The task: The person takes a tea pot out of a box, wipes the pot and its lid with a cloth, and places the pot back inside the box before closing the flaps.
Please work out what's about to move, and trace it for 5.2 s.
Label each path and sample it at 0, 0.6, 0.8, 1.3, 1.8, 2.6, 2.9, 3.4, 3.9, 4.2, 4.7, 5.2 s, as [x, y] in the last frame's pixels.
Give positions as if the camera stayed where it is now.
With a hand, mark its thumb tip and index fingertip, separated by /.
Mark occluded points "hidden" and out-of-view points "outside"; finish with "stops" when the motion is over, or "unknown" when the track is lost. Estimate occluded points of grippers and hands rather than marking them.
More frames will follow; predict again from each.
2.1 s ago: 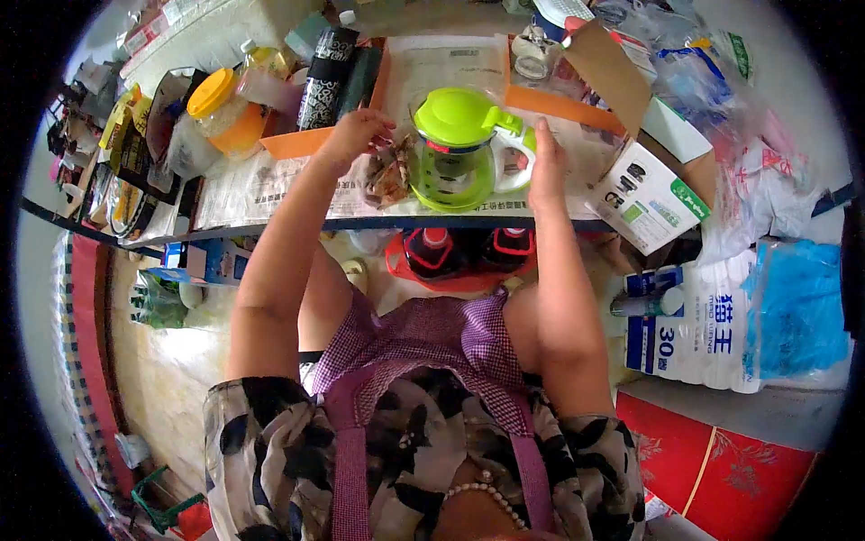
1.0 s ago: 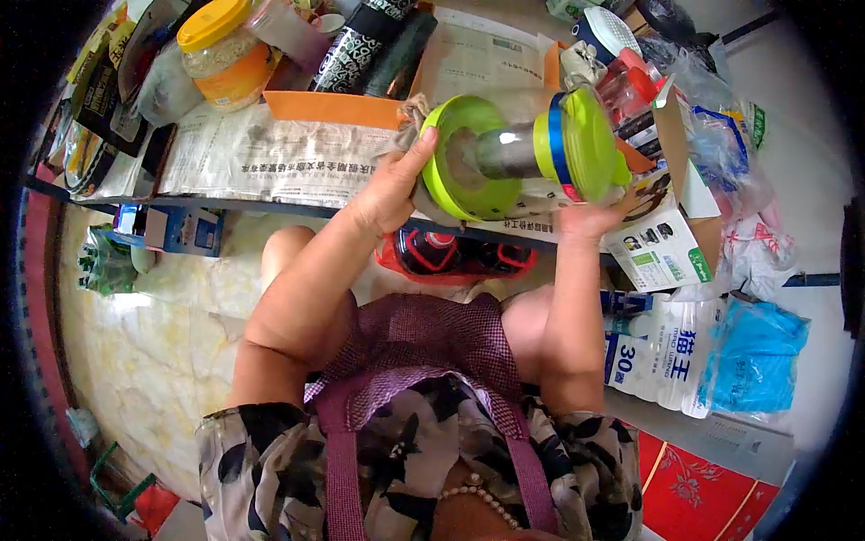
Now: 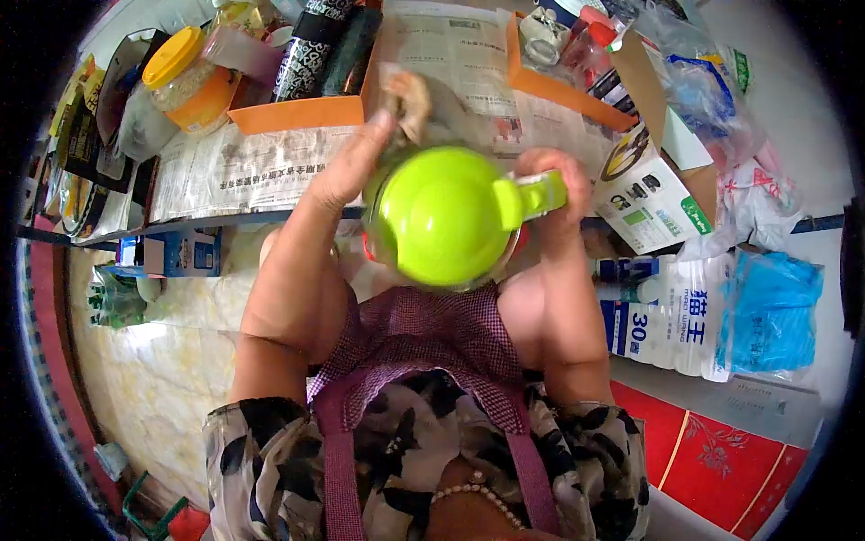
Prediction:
glass teapot with green lid: [446, 214] [481, 139] [481, 116] [447, 103] [479, 101] [422, 91] [410, 106] [450, 89] [420, 116] [435, 122] [433, 136] [408, 125]
beige wiping cloth: [409, 103] [379, 89] [374, 96] [374, 98] [375, 100] [379, 156] [329, 127] [408, 155] [344, 109] [351, 110] [340, 91] [346, 98]
left hand: [384, 113]/[413, 133] [378, 104]/[410, 100] [382, 106]/[408, 93] [352, 96]/[390, 83] [406, 123]/[391, 108] [431, 166]/[418, 131] [343, 119]/[348, 102] [443, 155]/[447, 151] [342, 100]/[362, 88] [348, 90]/[368, 84] [370, 110]/[395, 80] [412, 124]/[401, 77]
right hand: [564, 160]/[534, 176] [615, 142]/[589, 117] [610, 141]/[585, 125] [522, 190]/[488, 175] [513, 147]/[481, 161] [446, 164]/[432, 174] [416, 205]/[417, 192] [468, 148]/[457, 161] [482, 186]/[475, 196] [555, 167]/[508, 187] [620, 161]/[562, 180] [581, 142]/[524, 167]

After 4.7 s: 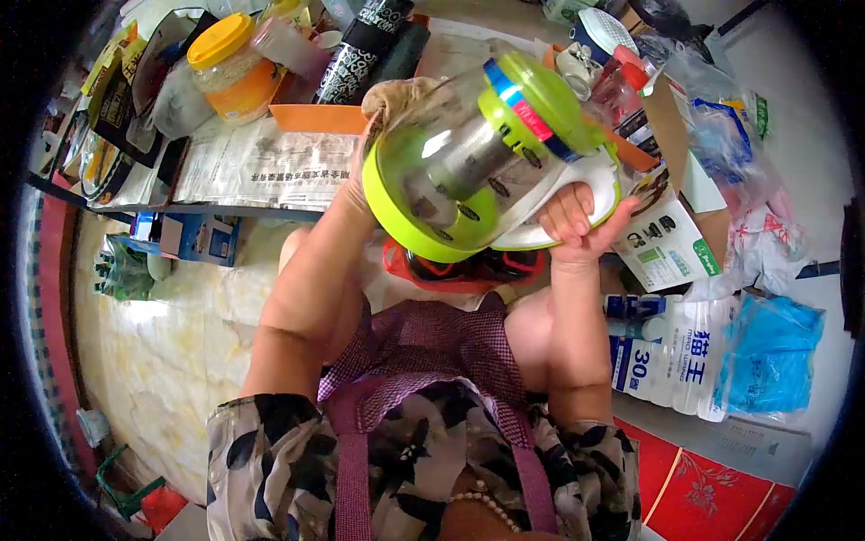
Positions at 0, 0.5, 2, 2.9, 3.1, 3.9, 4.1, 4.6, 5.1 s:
glass teapot with green lid: [476, 160] [455, 146] [492, 112] [496, 103] [486, 103] [450, 128] [473, 114] [504, 112] [481, 114]
beige wiping cloth: [395, 104] [398, 111] [388, 137] [431, 172] [417, 164] [384, 121] [408, 135] [461, 175] [456, 210]
left hand: [420, 127]/[445, 101] [457, 146]/[451, 99] [417, 123]/[441, 98] [409, 105]/[457, 105] [401, 105]/[444, 106] [382, 104]/[427, 105] [439, 136]/[462, 148] [466, 204]/[481, 173] [436, 238]/[472, 192]
right hand: [644, 201]/[590, 214] [610, 181]/[556, 199] [598, 163]/[559, 174] [533, 190]/[528, 173] [530, 189]/[524, 172] [463, 202]/[487, 191] [479, 177]/[489, 174] [550, 138]/[535, 135] [481, 150]/[493, 141]

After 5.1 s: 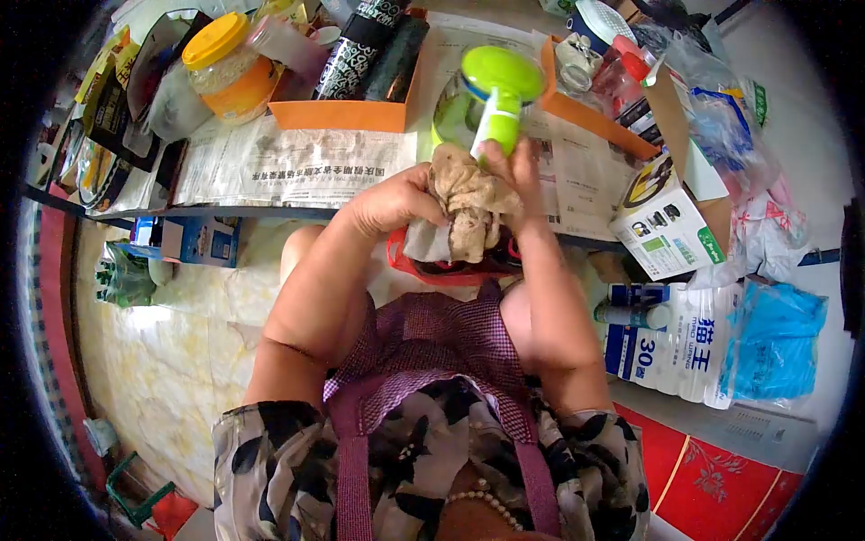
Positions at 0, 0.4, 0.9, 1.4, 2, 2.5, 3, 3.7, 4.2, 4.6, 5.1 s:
glass teapot with green lid: [487, 105] [496, 106] [496, 106] [493, 107] [504, 142] [523, 159] [532, 171] [526, 153] [528, 156] [526, 155] [522, 145]
beige wiping cloth: [464, 203] [495, 217] [600, 171] [608, 169] [548, 239] [574, 205] [602, 159] [565, 206] [571, 181] [540, 178] [535, 222]
left hand: [445, 232]/[479, 184] [485, 212]/[510, 192] [473, 142]/[472, 138] [522, 141]/[522, 155] [488, 195]/[477, 200] [502, 245]/[490, 232] [500, 265]/[496, 246] [499, 240]/[487, 231] [501, 245]/[487, 235] [506, 254]/[496, 234] [497, 227]/[487, 221]
right hand: [487, 142]/[497, 133] [533, 202]/[526, 174] [668, 175]/[651, 161] [662, 188]/[676, 170] [625, 183]/[609, 187] [598, 185]/[599, 171] [569, 196]/[598, 156] [576, 194]/[579, 192] [569, 179]/[585, 155] [535, 201]/[539, 175] [552, 200]/[557, 179]

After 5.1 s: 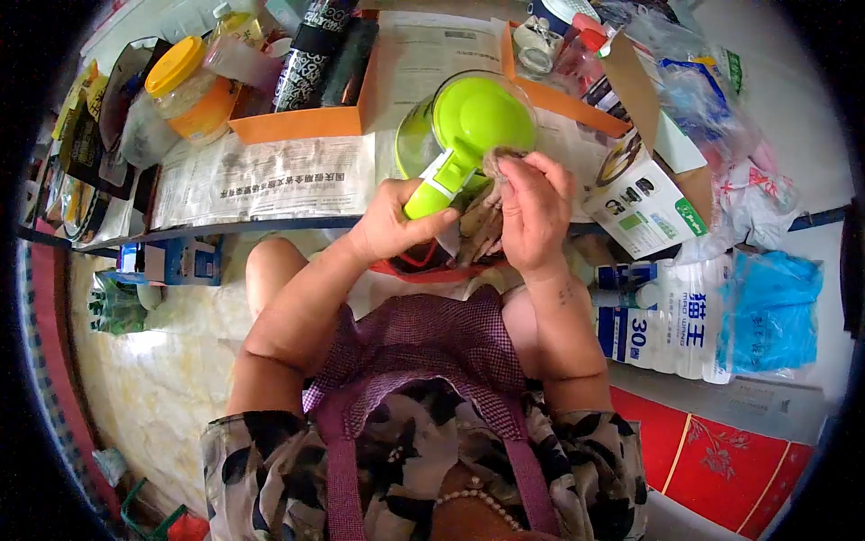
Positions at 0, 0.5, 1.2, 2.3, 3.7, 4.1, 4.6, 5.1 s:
glass teapot with green lid: [468, 133] [465, 128] [467, 134] [463, 130] [475, 137] [476, 148] [465, 138] [468, 132]
beige wiping cloth: [485, 210] [537, 195] [519, 175] [507, 175] [503, 216] [524, 197] [517, 155] [504, 142]
left hand: [450, 219]/[442, 214] [451, 210]/[441, 208] [457, 231]/[447, 223] [455, 218]/[446, 210] [462, 235]/[452, 219] [463, 247]/[452, 230] [462, 238]/[456, 216] [461, 233]/[458, 213]
right hand: [502, 185]/[503, 162] [602, 157]/[594, 142] [524, 156]/[536, 117] [510, 174]/[520, 135] [543, 167]/[540, 150] [551, 154]/[557, 132] [500, 170]/[513, 121] [474, 212]/[476, 149]

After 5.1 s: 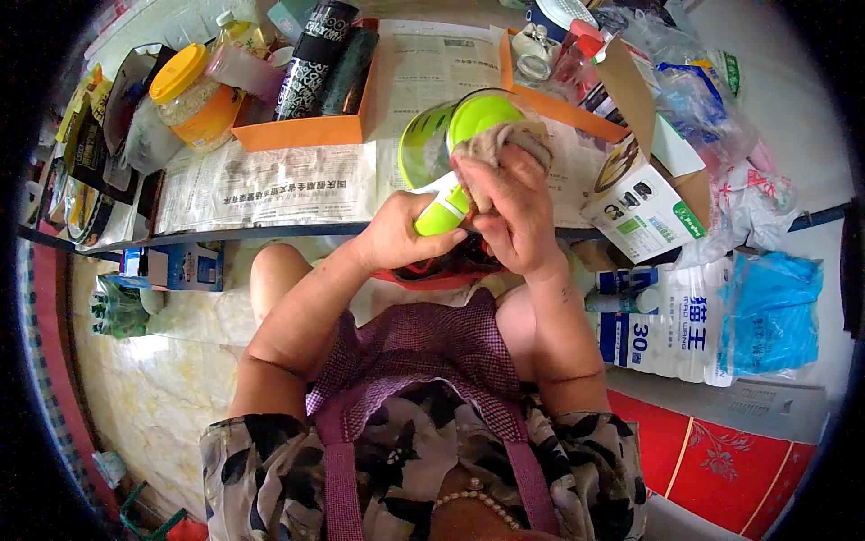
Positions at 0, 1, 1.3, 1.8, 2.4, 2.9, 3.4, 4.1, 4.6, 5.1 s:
glass teapot with green lid: [466, 139] [465, 135] [465, 136] [456, 138] [436, 136] [425, 152] [419, 145] [424, 147] [423, 147] [416, 147]
beige wiping cloth: [500, 149] [493, 178] [481, 187] [459, 237] [449, 246] [446, 254] [440, 252] [464, 232] [469, 215] [461, 218]
left hand: [460, 239]/[457, 220] [455, 225]/[449, 216] [457, 223]/[451, 214] [424, 184]/[424, 224] [399, 154]/[417, 185] [366, 174]/[386, 212] [369, 162]/[390, 200] [364, 155]/[383, 201] [364, 156]/[384, 196] [360, 154]/[380, 194]
right hand: [472, 218]/[473, 156] [462, 199]/[471, 171] [462, 207]/[459, 192] [475, 214]/[465, 206] [462, 219]/[452, 210] [448, 236]/[437, 221] [449, 229]/[437, 214] [492, 201]/[485, 191] [500, 182]/[499, 167] [475, 185]/[488, 148]

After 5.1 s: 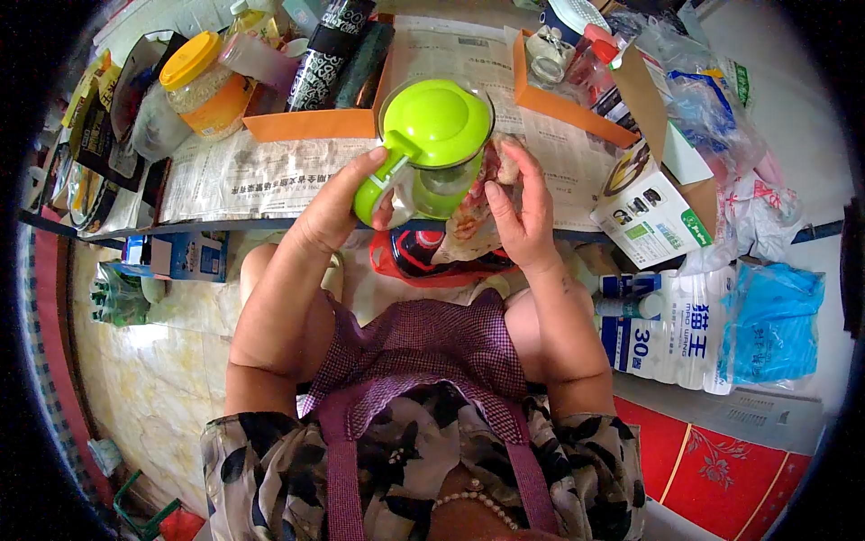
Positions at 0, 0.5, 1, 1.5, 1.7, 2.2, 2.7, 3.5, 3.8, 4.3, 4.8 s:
glass teapot with green lid: [434, 143] [435, 144] [433, 141] [433, 142] [434, 133] [475, 154] [451, 121] [469, 148] [473, 148] [444, 100] [423, 102]
beige wiping cloth: [476, 216] [477, 215] [474, 212] [468, 221] [479, 217] [568, 150] [494, 220] [502, 219] [510, 216] [484, 159] [460, 163]
left hand: [377, 148]/[395, 189] [384, 152]/[398, 196] [381, 154]/[398, 198] [409, 193]/[400, 205] [389, 195]/[392, 200] [353, 175]/[362, 208] [385, 151]/[391, 155] [413, 203]/[422, 196] [414, 197]/[427, 187] [374, 150]/[384, 152] [375, 147]/[383, 147]
right hand: [491, 184]/[505, 148] [493, 184]/[505, 151] [490, 183]/[503, 152] [481, 189]/[504, 140] [487, 180]/[522, 127] [592, 159]/[573, 123] [540, 157]/[554, 123] [541, 148]/[551, 110] [550, 148]/[581, 114] [407, 222]/[401, 168] [437, 202]/[420, 166]

